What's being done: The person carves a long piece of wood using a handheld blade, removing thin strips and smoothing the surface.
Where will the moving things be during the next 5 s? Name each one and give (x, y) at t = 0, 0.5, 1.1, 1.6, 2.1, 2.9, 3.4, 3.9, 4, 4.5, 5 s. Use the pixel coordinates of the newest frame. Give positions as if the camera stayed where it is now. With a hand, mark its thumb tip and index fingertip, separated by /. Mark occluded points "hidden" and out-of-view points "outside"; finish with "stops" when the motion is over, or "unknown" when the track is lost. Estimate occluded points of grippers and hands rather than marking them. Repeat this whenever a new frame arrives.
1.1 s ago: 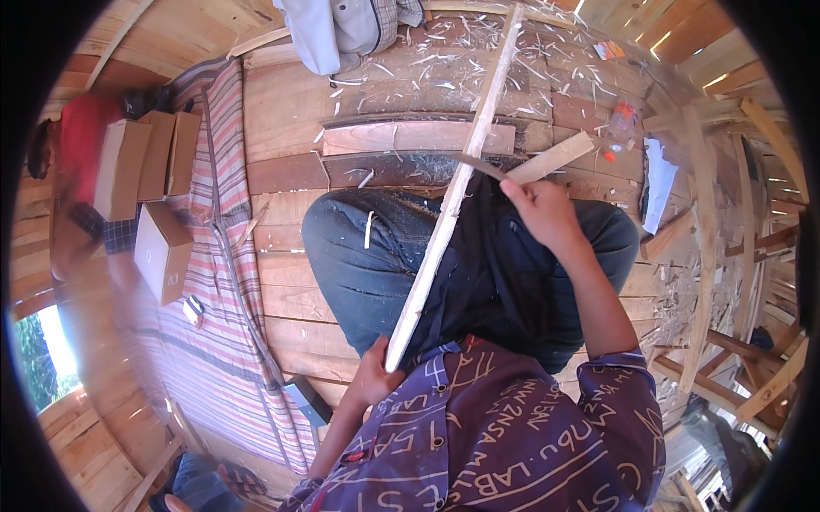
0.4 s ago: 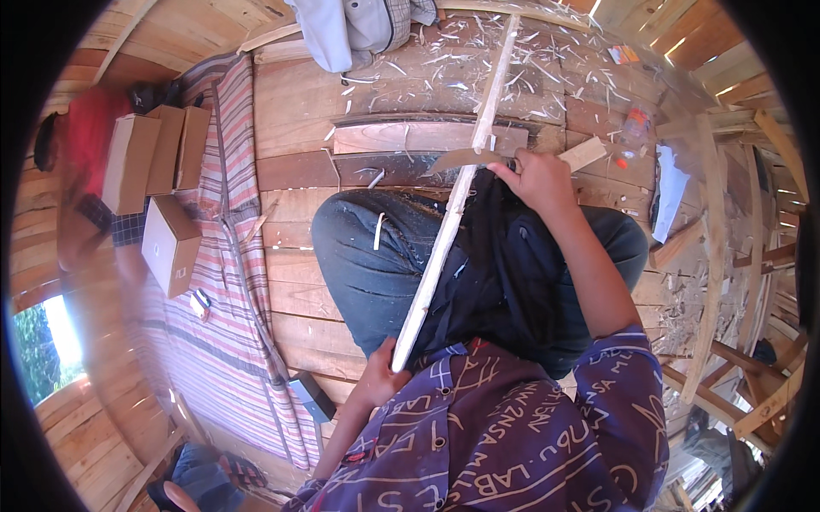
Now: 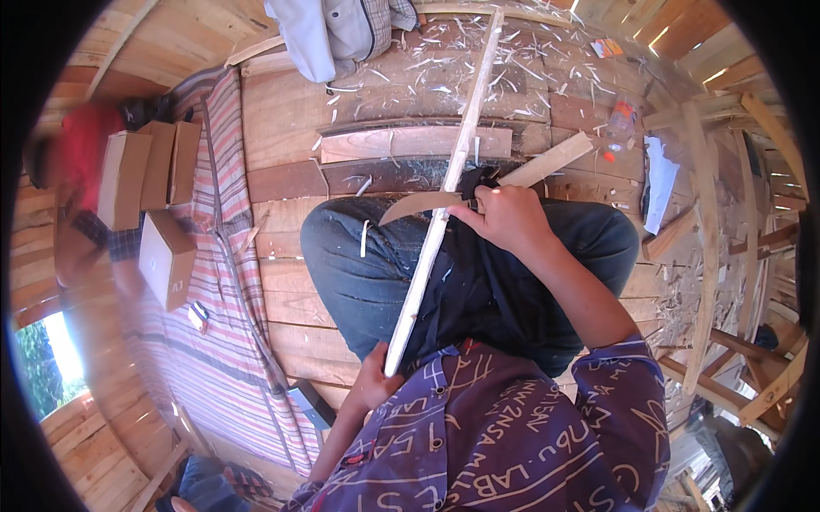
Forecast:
long pale wooden stick: (448, 192) (455, 200) (456, 193) (451, 197) (467, 197) (447, 196) (430, 197) (445, 205) (449, 204) (450, 201) (456, 191)
curved carving knife: (438, 200) (491, 153) (510, 124) (468, 156) (578, 131) (513, 86) (479, 124) (494, 122) (522, 84) (529, 72) (535, 59)
left hand: (400, 375)/(400, 352) (405, 370)/(395, 356) (401, 376)/(397, 358) (395, 378)/(395, 362) (394, 383)/(398, 363) (375, 383)/(388, 366) (370, 388)/(379, 369) (385, 386)/(377, 371) (388, 387)/(379, 371) (381, 386)/(376, 368) (386, 384)/(385, 363)
right hand: (452, 210)/(491, 211) (501, 163)/(538, 169) (531, 137)/(552, 157) (479, 162)/(512, 161) (572, 139)/(590, 150) (524, 102)/(541, 116) (494, 124)/(521, 137) (505, 129)/(533, 143) (539, 95)/(557, 117) (587, 95)/(589, 114) (544, 77)/(550, 98)

